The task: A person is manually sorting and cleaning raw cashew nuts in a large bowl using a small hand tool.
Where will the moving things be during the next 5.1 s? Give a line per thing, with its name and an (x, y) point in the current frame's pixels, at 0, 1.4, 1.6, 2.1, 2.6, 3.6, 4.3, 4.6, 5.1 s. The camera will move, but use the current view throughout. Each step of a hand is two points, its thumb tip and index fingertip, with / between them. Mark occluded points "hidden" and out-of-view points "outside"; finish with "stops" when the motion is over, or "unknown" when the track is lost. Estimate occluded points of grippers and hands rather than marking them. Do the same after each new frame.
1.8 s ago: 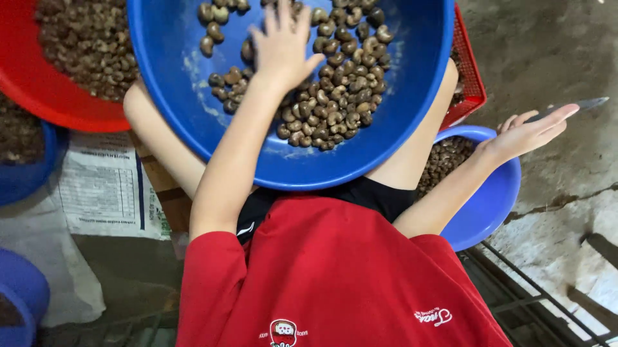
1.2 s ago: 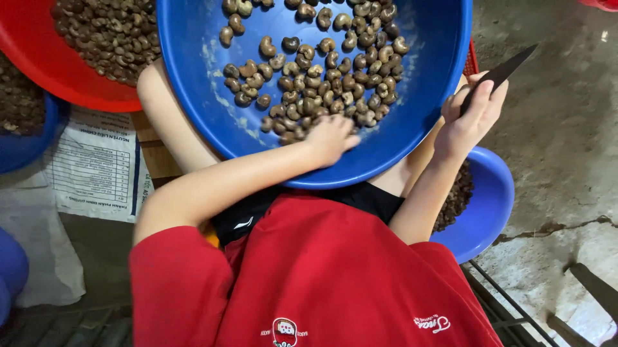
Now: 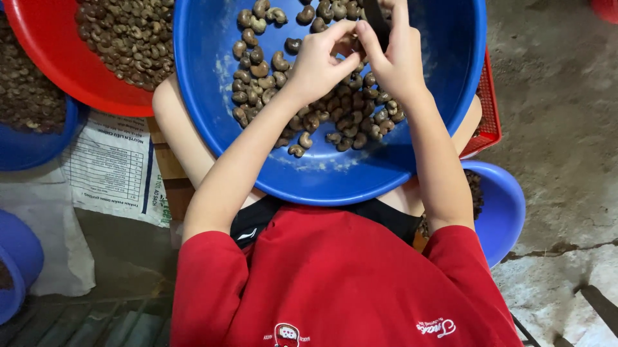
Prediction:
small dark-bladed knife: (376, 19) (365, 8) (362, 12) (358, 23) (350, 30) (386, 13) (356, 16) (360, 17) (367, 15)
raw cashew nut: (354, 39) (332, 2) (325, 7) (327, 12) (328, 13) (356, 30) (337, 16) (337, 12) (340, 16)
left hand: (357, 56)/(366, 26) (337, 15)/(337, 1) (327, 15)/outside (328, 17)/(321, 0) (329, 20)/(321, 1) (352, 45)/(355, 15) (341, 32)/(337, 9) (338, 29)/(334, 5) (342, 37)/(339, 7)
right hand: (362, 26)/(375, 1) (371, 34)/(383, 4) (372, 34)/(377, 3) (368, 48)/(369, 17) (361, 47)/(364, 24) (376, 16)/outside (364, 31)/(370, 11) (367, 31)/(374, 13) (372, 30)/(375, 9)

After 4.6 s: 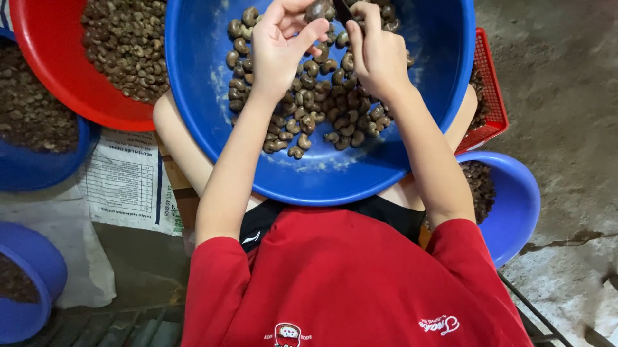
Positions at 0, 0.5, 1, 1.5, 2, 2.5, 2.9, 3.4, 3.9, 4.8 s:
small dark-bladed knife: (344, 13) (351, 10) (366, 9) (350, 14) (342, 17) (385, 35) (475, 73) (487, 64) (444, 53) (464, 47)
raw cashew nut: (318, 11) (320, 15) (313, 8) (325, 20) (333, 44) (361, 68) hidden hidden hidden hidden
left hand: (321, 27)/(314, 4) (325, 34)/(319, 5) (322, 21)/(327, 4) (332, 36)/(331, 38) (340, 57)/(327, 48) (370, 75)/(362, 49) (309, 46)/(322, 53) (356, 68)/(361, 61) (565, 114)/outside (309, 43)/(319, 20)
right hand: (353, 26)/(357, 7) (358, 24)/(359, 3) (365, 14)/outside (358, 20)/(361, 5) (352, 30)/(356, 9) (367, 51)/(384, 14) (456, 71)/(468, 64) (460, 70)/(468, 66) (430, 58)/(443, 50) (446, 56)/(448, 47)

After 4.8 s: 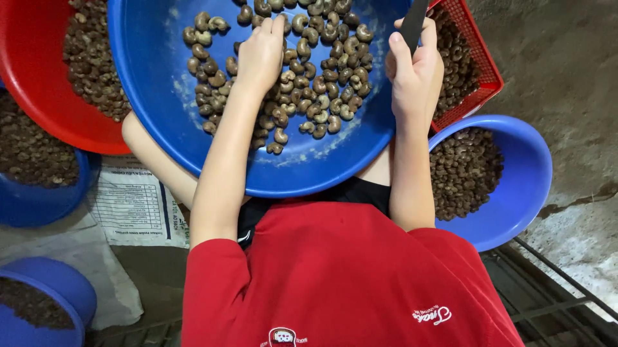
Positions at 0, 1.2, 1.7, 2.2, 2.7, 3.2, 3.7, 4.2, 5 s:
small dark-bladed knife: (413, 23) (280, 21) (289, 16) outside outside (290, 18) (292, 16) (303, 7) (290, 18)
raw cashew nut: hidden (261, 10) (258, 7) (280, 18) (279, 18) (259, 11) (261, 18) (282, 27) (268, 29)
left hand: (274, 42)/(279, 18) (257, 26)/(256, 4) (255, 27)/(251, 4) (281, 39)/(273, 13) (279, 36)/(279, 11) (262, 29)/(257, 3) (265, 32)/(256, 10) (293, 44)/(279, 17) (270, 40)/(260, 50)
right hand: (396, 35)/(398, 25) (294, 35)/(295, 14) (304, 35)/(300, 9) (311, 11)/outside (311, 9)/outside (304, 31)/(300, 8) (306, 28)/(304, 3) (297, 24)/outside (301, 26)/(301, 5)

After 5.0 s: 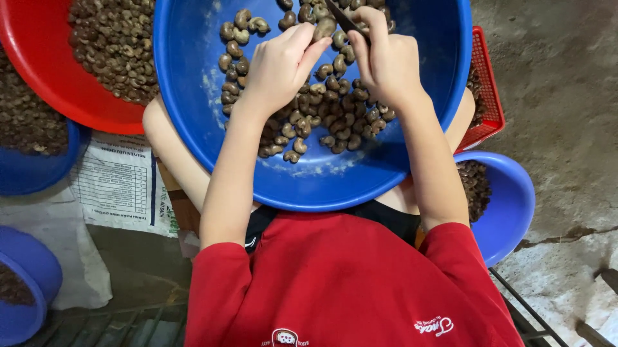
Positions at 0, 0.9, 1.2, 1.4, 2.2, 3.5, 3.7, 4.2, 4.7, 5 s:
small dark-bladed knife: (346, 21) (358, 18) (368, 19) (376, 31) (533, 108) (348, 18) (354, 16) (360, 13) (367, 13) (362, 21)
raw cashew nut: (324, 29) (331, 29) (348, 45) (357, 64) hidden hidden hidden hidden hidden hidden
raw cashew nut: hidden hidden hidden hidden hidden (328, 13) (331, 11) (329, 18) (332, 16) (344, 26)
left hand: (325, 40)/(310, 49) (330, 40)/(330, 59) (346, 60)/(343, 57) (358, 72)/(347, 65) (334, 104)/(337, 90) (331, 27)/(329, 3) (330, 28)/(326, 3) (330, 31)/(327, 12) (324, 28)/(330, 7) (335, 34)/(342, 19)
right hand: (354, 31)/(361, 10) (363, 33)/(364, 14) (372, 30)/outside (360, 49)/(368, 16) (554, 102)/(538, 93) (361, 31)/(364, 13) (364, 30)/(372, 14) (367, 29)/(374, 10) (375, 28)/(380, 8) (369, 37)/(373, 12)

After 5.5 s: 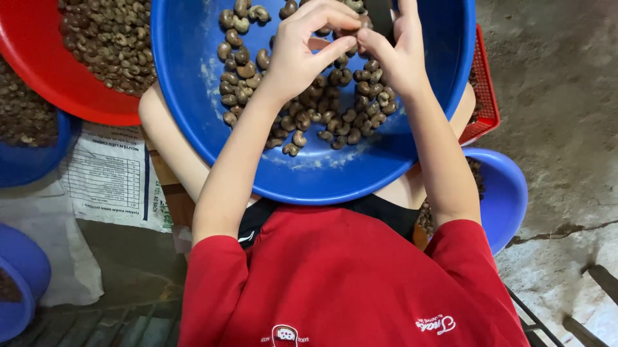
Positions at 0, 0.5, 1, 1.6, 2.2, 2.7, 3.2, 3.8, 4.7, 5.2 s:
small dark-bladed knife: (380, 17) (359, 14) (366, 10) (376, 11) (363, 13) (366, 9) (372, 8) (387, 14) (364, 10) (426, 8)
raw cashew nut: (361, 27) (339, 8) (344, 9) (350, 6) (344, 10) (344, 8) (337, 8) (361, 29) (331, 4) hidden
left hand: (355, 41)/(359, 27) (336, 18)/outside (341, 20)/(346, 2) (339, 19)/outside (334, 15)/outside (332, 12)/(347, 8) (337, 17)/outside (359, 44)/(364, 13) (331, 12)/outside (379, 47)/(371, 1)
right hand: (362, 36)/outside (367, 28)/outside (372, 21)/outside (374, 20)/outside (366, 21)/outside (370, 16)/outside (373, 14)/outside (374, 22)/outside (374, 27)/(378, 3) (418, 18)/outside

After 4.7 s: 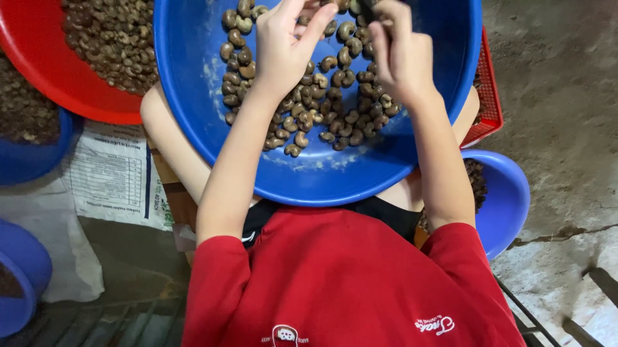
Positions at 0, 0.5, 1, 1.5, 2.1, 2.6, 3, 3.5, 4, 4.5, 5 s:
small dark-bladed knife: (367, 10) (429, 8) (585, 87) (409, 18) (378, 9) outside (380, 23) (376, 22) (395, 8) (398, 11) (391, 13)
raw cashew nut: hidden hidden hidden hidden (362, 41) (362, 18) (337, 1) (346, 6) (362, 24) (364, 14) (358, 18)
left hand: (333, 11)/outside (382, 47)/(375, 0) (300, 59)/(302, 56) (321, 64)/(314, 58) (359, 29)/(361, 15) (362, 27)/(366, 10) (343, 14)/outside (347, 18)/(344, 6) (357, 40)/(360, 14) (367, 33)/(372, 3) (349, 36)/(347, 26)
right hand: (377, 27)/(382, 2) (422, 19)/outside (582, 74)/(577, 80) (397, 41)/(407, 28) (371, 23)/outside (398, 10)/outside (382, 36)/(390, 16) (386, 43)/(394, 24) (400, 19)/(398, 2) (380, 23)/outside (379, 24)/outside

